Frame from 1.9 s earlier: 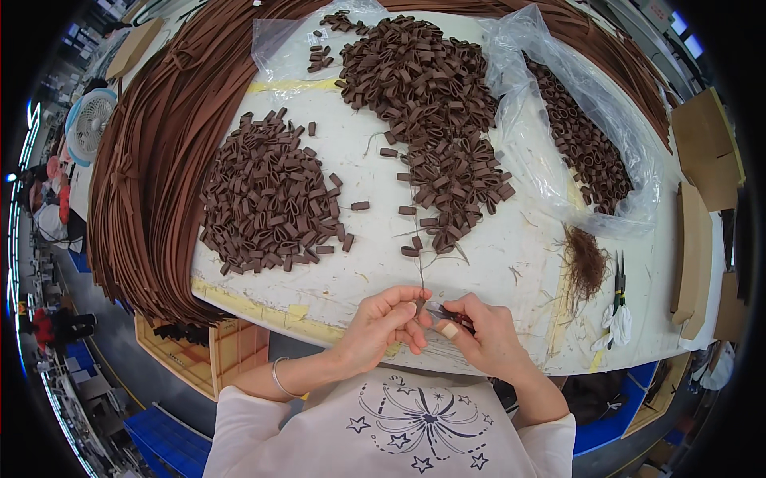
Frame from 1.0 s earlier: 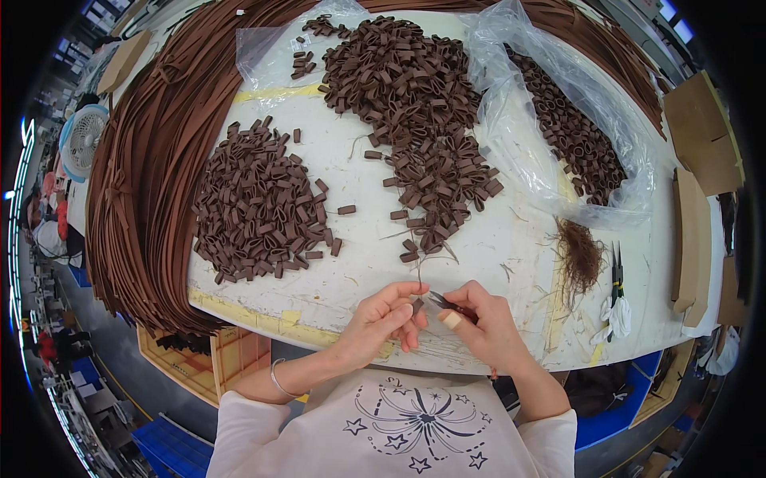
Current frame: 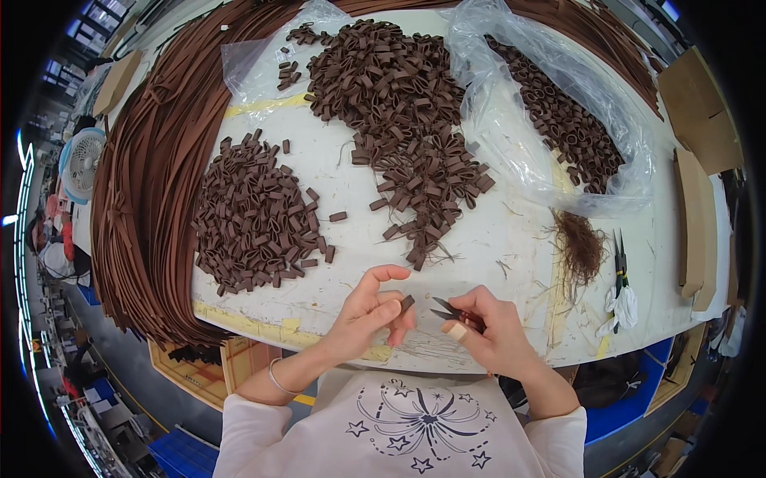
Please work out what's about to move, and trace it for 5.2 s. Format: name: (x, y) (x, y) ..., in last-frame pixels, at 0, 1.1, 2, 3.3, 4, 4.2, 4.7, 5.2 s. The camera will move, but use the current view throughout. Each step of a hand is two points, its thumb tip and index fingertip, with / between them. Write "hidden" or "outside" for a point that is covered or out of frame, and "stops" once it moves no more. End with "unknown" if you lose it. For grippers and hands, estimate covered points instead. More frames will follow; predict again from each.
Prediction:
thread snips: (458, 314) (431, 310) (437, 304) (460, 300) (461, 299) (453, 297) (453, 295) (533, 256)
small brown loop: (406, 304) (405, 301) (409, 292) (423, 292) (427, 283) (431, 287) (431, 288) (340, 261)
left hand: (397, 302)/(406, 274) (397, 296)/(395, 271) (398, 293)/(400, 274) (412, 288)/(415, 273) (415, 283)/(431, 274) (420, 287)/(433, 278) (419, 287)/(431, 282) (324, 259)/(332, 250)
right hand: (448, 324)/(456, 309) (429, 322)/(441, 310) (430, 315)/(443, 297) (441, 307)/(452, 293) (453, 308)/(460, 281) (449, 308)/(455, 283) (452, 302)/(456, 279) (532, 272)/(539, 247)

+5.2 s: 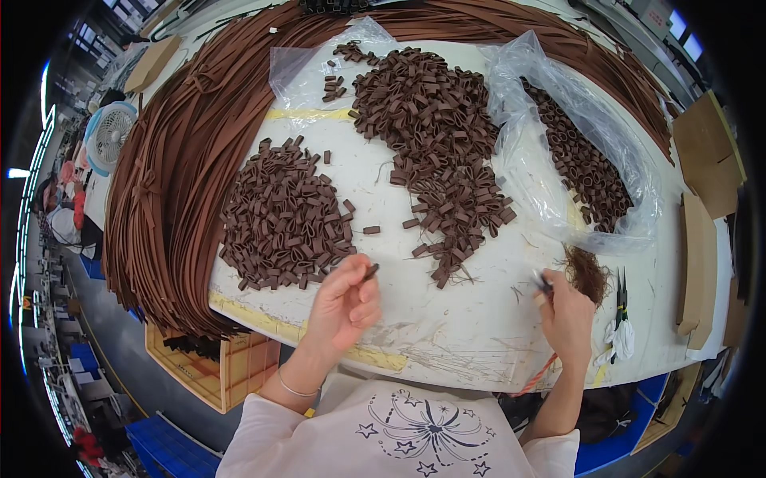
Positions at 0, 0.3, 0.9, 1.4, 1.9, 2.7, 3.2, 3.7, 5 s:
thread snips: (543, 284) (547, 288) (496, 308) (476, 318) (476, 323) (466, 319) (497, 306) (489, 313) (453, 322)
small brown loop: (371, 229) (371, 229) (365, 225) (427, 283) (438, 301) (438, 304) hidden hidden hidden
small brown loop: hidden hidden hidden hidden hidden hidden hidden (442, 276) (429, 314)
left hand: (355, 268)/(364, 261) (318, 240)/(314, 238) (365, 224)/(371, 219) (418, 275)/(422, 276) (434, 310)/(428, 292) (436, 312)/(432, 295) (374, 260)/(379, 249) (445, 289)/(436, 285) (432, 323)/(442, 311)
right hand: (541, 299)/(549, 277) (539, 296)/(548, 276) (488, 315)/(496, 294) (462, 325)/(474, 303) (464, 333)/(472, 311) (459, 326)/(466, 311) (486, 314)/(497, 295) (479, 323)/(488, 304) (449, 332)/(454, 315)

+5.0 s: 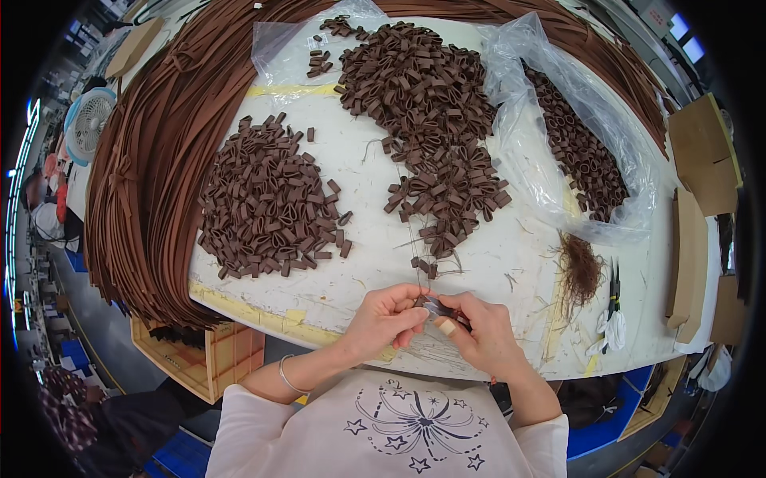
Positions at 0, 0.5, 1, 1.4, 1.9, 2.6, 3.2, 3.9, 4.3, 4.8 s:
thread snips: (445, 311) (447, 311) (442, 311) (442, 314) (438, 321) (445, 312) (456, 310) (451, 309) (450, 313) (486, 283)
small brown loop: (420, 301) (420, 303) (420, 308) (419, 310) (418, 318) (426, 309) (427, 306) (423, 306) (422, 311) (426, 295)
left hand: (423, 311)/(433, 298) (424, 313)/(432, 293) (425, 315)/(435, 298) (420, 321)/(425, 278) (415, 327)/(436, 283) (430, 319)/(432, 301) (422, 299)/(437, 298) (416, 296)/(433, 300) (419, 300)/(433, 310) (418, 287)/(441, 290)
right hand: (441, 321)/(447, 303) (445, 323)/(455, 309) (439, 321)/(446, 307) (444, 321)/(447, 312) (440, 327)/(438, 322) (448, 324)/(458, 312) (448, 324)/(458, 307) (447, 323)/(456, 307) (446, 326)/(454, 311) (474, 294)/(483, 277)

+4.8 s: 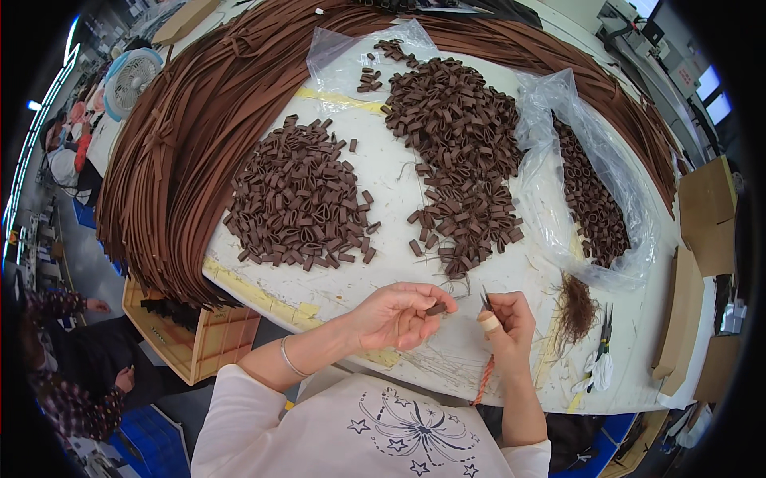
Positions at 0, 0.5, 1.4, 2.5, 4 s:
thread snips: (490, 307) (524, 296) (531, 275) (528, 281) hidden
left hand: (430, 300)/(449, 306) (486, 295)/(494, 299) (491, 308)/(496, 308) (493, 315)/(498, 311) (444, 290)/(447, 283)
right hand: (478, 315)/(488, 302) (507, 291)/(510, 296) (516, 269)/(511, 274) (510, 281)/(505, 281) (459, 272)/(460, 276)

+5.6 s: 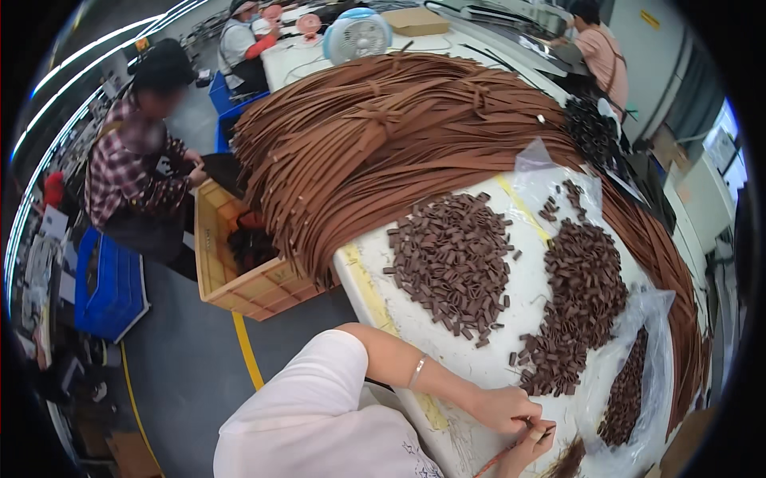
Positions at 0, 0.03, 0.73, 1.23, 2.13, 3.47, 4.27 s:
thread snips: (545, 433) (546, 429) (550, 425) (558, 432) (540, 414) (523, 411) (555, 414)
small brown loop: hidden hidden hidden hidden (550, 364) (529, 398) hidden
left hand: (518, 423)/(527, 420) (520, 422)/(529, 418) (526, 415)/(542, 402) (548, 388)/(556, 379) (546, 359)/(555, 358) (535, 389)/(531, 399) (492, 275)/(500, 266)
right hand: (543, 418)/(533, 422) (543, 418)/(534, 421) (542, 414)/(535, 421) (554, 420)/(545, 424) (535, 412)/(538, 410) (519, 416)/(523, 413) (553, 415)/(554, 415)

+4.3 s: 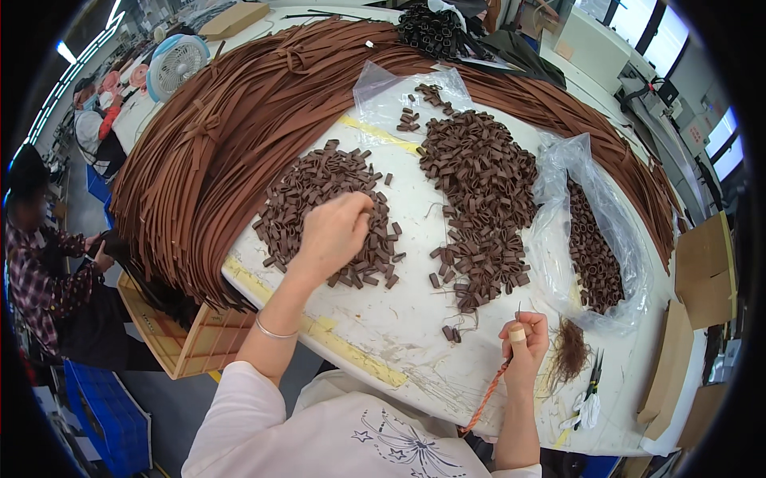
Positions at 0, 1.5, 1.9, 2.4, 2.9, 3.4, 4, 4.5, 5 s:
thread snips: (518, 318) (520, 318) (527, 312) (514, 323) (516, 319) (546, 320) (488, 359) (471, 368) (466, 364)
small brown loop: hidden hidden hidden hidden hidden hidden (458, 334) (453, 352) (452, 353)
left hand: (364, 217)/(367, 204) (489, 323)/(497, 320) (491, 315)/(496, 315) (479, 330)/(490, 313) (481, 341)/(487, 343) (474, 332)/(481, 334) (457, 342)/(466, 340) (448, 358)/(458, 354) (448, 360)/(456, 356)
right hand: (516, 320)/(519, 318) (503, 318)/(501, 320) (515, 316)/(510, 316) (503, 324)/(503, 331) (511, 320)/(511, 330) (539, 321)/(546, 307) (479, 364)/(490, 349) (464, 376)/(475, 362) (463, 371)/(473, 358)

